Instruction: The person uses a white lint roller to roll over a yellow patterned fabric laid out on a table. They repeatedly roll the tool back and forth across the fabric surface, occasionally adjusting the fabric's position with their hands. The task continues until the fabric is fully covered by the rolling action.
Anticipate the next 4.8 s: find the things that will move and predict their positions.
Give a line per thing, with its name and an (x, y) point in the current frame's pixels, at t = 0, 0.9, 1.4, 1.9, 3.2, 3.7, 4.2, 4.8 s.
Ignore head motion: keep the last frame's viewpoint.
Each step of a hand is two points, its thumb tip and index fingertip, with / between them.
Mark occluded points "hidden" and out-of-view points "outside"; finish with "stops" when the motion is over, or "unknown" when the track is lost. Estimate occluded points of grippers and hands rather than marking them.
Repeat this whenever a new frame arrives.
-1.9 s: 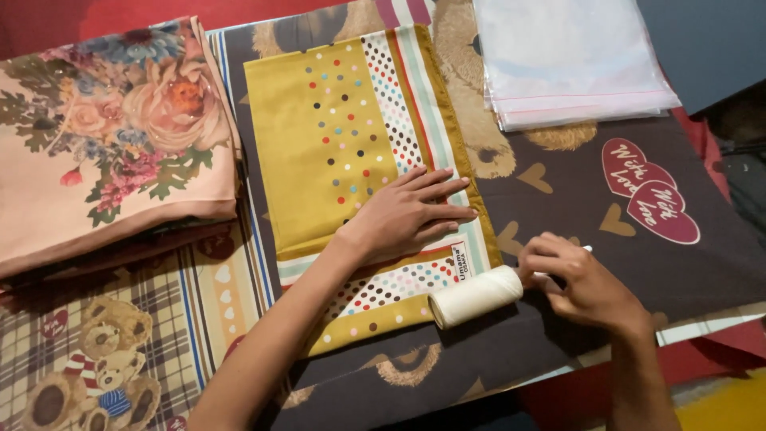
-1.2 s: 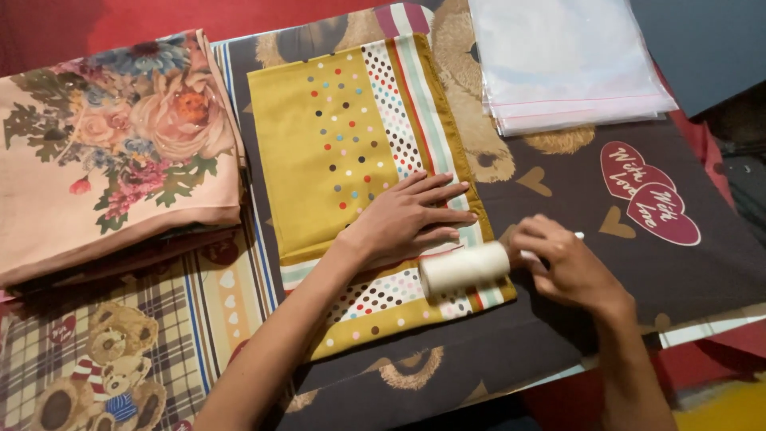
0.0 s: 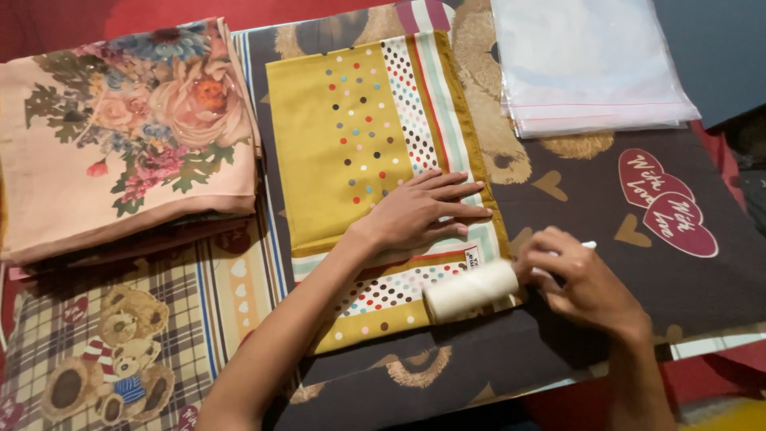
white lint roller: (480, 290) (436, 265) (433, 273) (442, 304) (430, 270) (440, 313) (435, 286) (434, 315)
right hand: (538, 278)/(526, 278) (496, 264)/(482, 264) (488, 268)/(477, 272) (500, 288)/(484, 293) (479, 276)/(474, 266) (505, 297)/(480, 295) (497, 279)/(479, 274) (498, 300)/(475, 303)

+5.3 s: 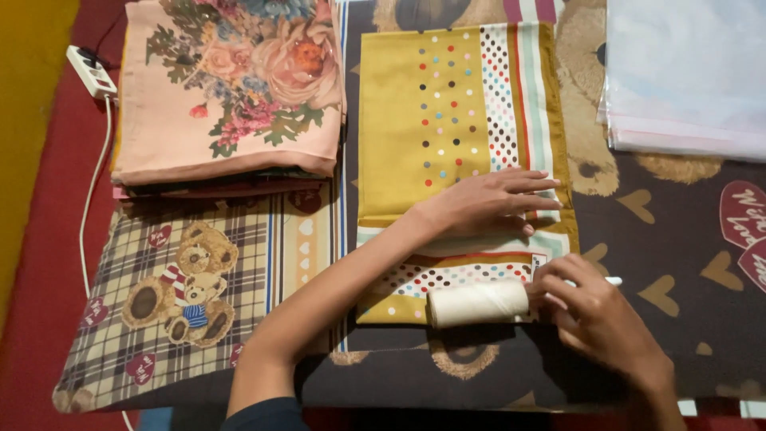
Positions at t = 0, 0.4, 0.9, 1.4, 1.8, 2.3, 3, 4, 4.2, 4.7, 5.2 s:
white lint roller: (487, 302) (441, 276) (444, 315) (451, 281) (452, 262) (441, 307) (403, 264) (448, 276) (493, 189) (408, 241) (407, 269)
left hand: (530, 232)/(562, 205) (481, 235)/(456, 221) (481, 235)/(459, 217) (481, 231)/(459, 219) (479, 231)/(454, 221) (482, 232)/(451, 221) (422, 248)/(407, 215) (427, 242)/(439, 207) (459, 320)/(490, 310) (472, 373)/(504, 325) (473, 372)/(503, 326)
right hand: (551, 305)/(538, 297) (494, 281)/(481, 281) (518, 313)/(491, 305) (507, 292)/(495, 274) (504, 281)/(498, 265) (500, 302)/(483, 301) (451, 276)/(445, 262) (501, 287)/(491, 271) (533, 225)/(531, 207) (459, 249)/(453, 244) (454, 267)/(449, 260)

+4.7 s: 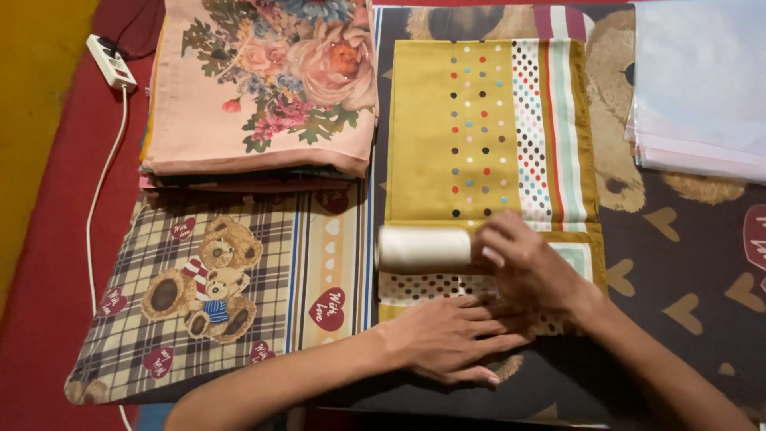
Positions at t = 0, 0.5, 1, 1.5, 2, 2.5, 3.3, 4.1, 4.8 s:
white lint roller: (433, 248) (431, 276) (431, 243) (442, 262) (488, 241) (508, 273) (522, 253) (557, 261) (575, 258)
left hand: (498, 384)/(529, 337) (499, 383)/(529, 338) (499, 386)/(531, 335) (502, 385)/(529, 334) (500, 385)/(535, 333) (502, 382)/(536, 332) (504, 384)/(538, 331) (504, 385)/(539, 332) (530, 371)/(541, 337)
right hand: (484, 259)/(480, 253) (478, 277)/(473, 269) (482, 254)/(476, 244) (482, 277)/(484, 264) (550, 257)/(537, 247) (562, 279)/(554, 272) (576, 266)/(571, 255) (618, 278)/(607, 271) (640, 279)/(628, 273)

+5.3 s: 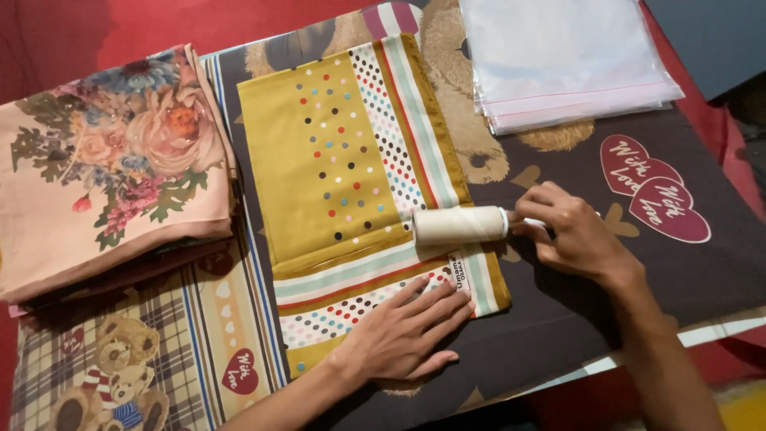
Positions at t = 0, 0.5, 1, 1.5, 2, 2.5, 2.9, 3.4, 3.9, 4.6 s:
white lint roller: (468, 225) (483, 251) (478, 197) (509, 173) (509, 173) (495, 188) (452, 225) (461, 261) (449, 253) (435, 264)
yellow polka-dot fabric: (366, 199) (366, 199) (366, 199) (368, 197) (373, 253) stops
left hand: (460, 357)/(474, 305) (460, 358)/(475, 305) (458, 353)/(475, 303) (346, 368)/(337, 347) (353, 423)/(337, 420) (451, 370)/(474, 352) (465, 376)/(495, 340) (463, 376)/(494, 339) (466, 372)/(497, 351) (466, 380)/(497, 350)
right hand: (531, 231)/(515, 224) (557, 247)/(533, 245) (535, 217)/(521, 203) (463, 349)/(459, 313) (478, 394)/(476, 391) (543, 206)/(541, 193) (502, 225)/(496, 217) (519, 246)/(507, 248) (508, 242)/(496, 241) (494, 248)/(485, 248)

